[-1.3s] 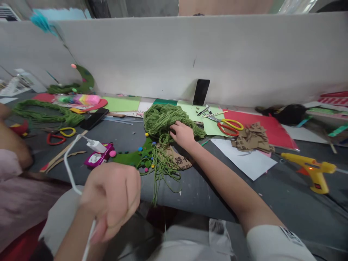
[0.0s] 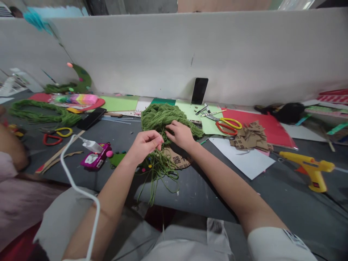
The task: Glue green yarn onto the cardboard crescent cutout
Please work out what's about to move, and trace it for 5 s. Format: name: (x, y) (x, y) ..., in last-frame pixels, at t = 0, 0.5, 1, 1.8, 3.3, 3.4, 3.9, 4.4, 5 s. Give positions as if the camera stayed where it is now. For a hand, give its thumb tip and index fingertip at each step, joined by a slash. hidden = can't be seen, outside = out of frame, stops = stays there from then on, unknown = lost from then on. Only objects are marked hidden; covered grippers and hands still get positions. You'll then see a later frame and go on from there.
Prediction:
left hand: (164, 138)/(162, 143) (122, 195)/(121, 202) (164, 162)/(165, 161) (161, 133)/(161, 138) (168, 136)/(165, 143) (170, 134)/(165, 144) (164, 131)/(162, 141) (116, 173)/(112, 186) (164, 142)/(160, 142)

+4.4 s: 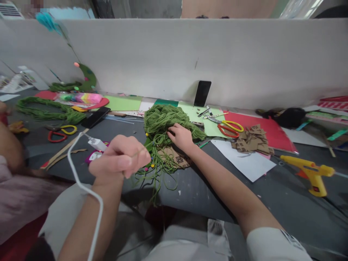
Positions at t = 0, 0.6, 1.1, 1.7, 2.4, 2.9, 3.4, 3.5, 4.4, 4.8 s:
left hand: (129, 168)/(123, 180) (168, 142)/(164, 141) (169, 132)/(166, 141) (171, 174)/(159, 183) (173, 133)/(169, 145) (153, 176)/(144, 190) (172, 146)/(166, 147) (173, 141)/(169, 143) (119, 173)/(118, 184) (167, 162)/(162, 165)

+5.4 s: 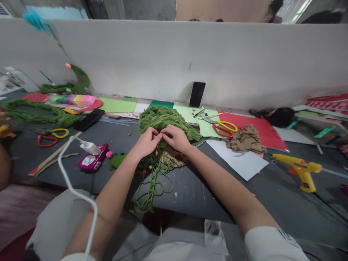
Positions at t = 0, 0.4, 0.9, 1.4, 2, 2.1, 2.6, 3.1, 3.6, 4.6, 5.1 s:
left hand: (162, 135)/(159, 137) (165, 135)/(159, 140) (155, 138)/(149, 146) (148, 134)/(145, 140) (154, 130)/(148, 128) (161, 136)/(152, 123) (154, 130)/(154, 131) (153, 126)/(149, 131) (158, 132)/(157, 127) (154, 135)/(152, 142) (143, 127)/(143, 132)
right hand: (162, 135)/(161, 135) (162, 136)/(161, 135) (160, 134)/(160, 132) (164, 136)/(163, 134) (166, 132)/(161, 124) (164, 131)/(160, 123) (164, 126)/(158, 121) (161, 134)/(157, 131) (162, 128)/(161, 130) (169, 128)/(170, 124) unknown

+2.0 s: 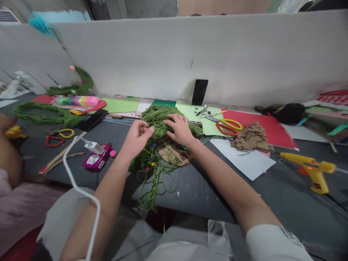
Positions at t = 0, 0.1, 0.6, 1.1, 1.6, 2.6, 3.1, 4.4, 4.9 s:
green yarn bundle: (163, 122) (162, 122) (162, 122) (162, 121) (164, 117) (167, 118) (168, 117) (166, 105) (166, 108)
left hand: (156, 129)/(149, 127) (162, 135)/(153, 122) (156, 129)/(155, 130) (154, 125)/(151, 130) (159, 131)/(158, 126) (155, 134)/(154, 142) (144, 126)/(144, 131) (186, 193)/(178, 200) (168, 166)/(168, 150)
right hand: (168, 131)/(163, 123) (166, 130)/(161, 122) (166, 125)/(160, 120) (163, 133)/(159, 130) (164, 127)/(163, 129) (171, 127)/(171, 123) unknown

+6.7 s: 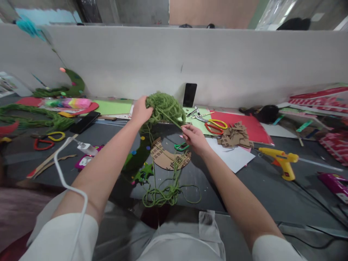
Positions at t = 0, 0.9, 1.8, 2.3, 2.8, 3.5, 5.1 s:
green yarn bundle: (164, 109) (157, 106) (162, 114) (163, 115) (163, 118) (164, 120) (163, 122)
left hand: (151, 108)/(152, 100) (144, 105)/(144, 98) (164, 112)/(160, 111) (169, 123)/(171, 126) (162, 129)/(162, 122) (150, 125)/(154, 119) unknown
right hand: (181, 128)/(181, 130) (176, 133)/(174, 143) (169, 155)/(172, 161) (177, 145)/(175, 150) (206, 133)/(202, 140) (197, 131)/(193, 130) (302, 90)/(306, 100)

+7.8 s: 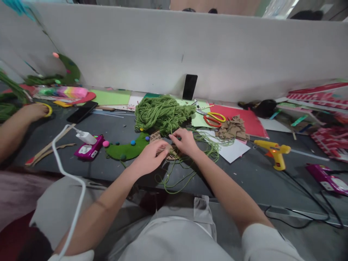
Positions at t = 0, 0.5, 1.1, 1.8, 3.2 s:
left hand: (168, 151)/(170, 147) (159, 137)/(160, 136) (155, 137)/(155, 137) (146, 134)/(142, 121) (146, 119)/(150, 113)
right hand: (170, 136)/(173, 140) (163, 147)/(164, 151) (168, 130)/(162, 122) (178, 130)/(180, 134) (248, 111)/(247, 125)

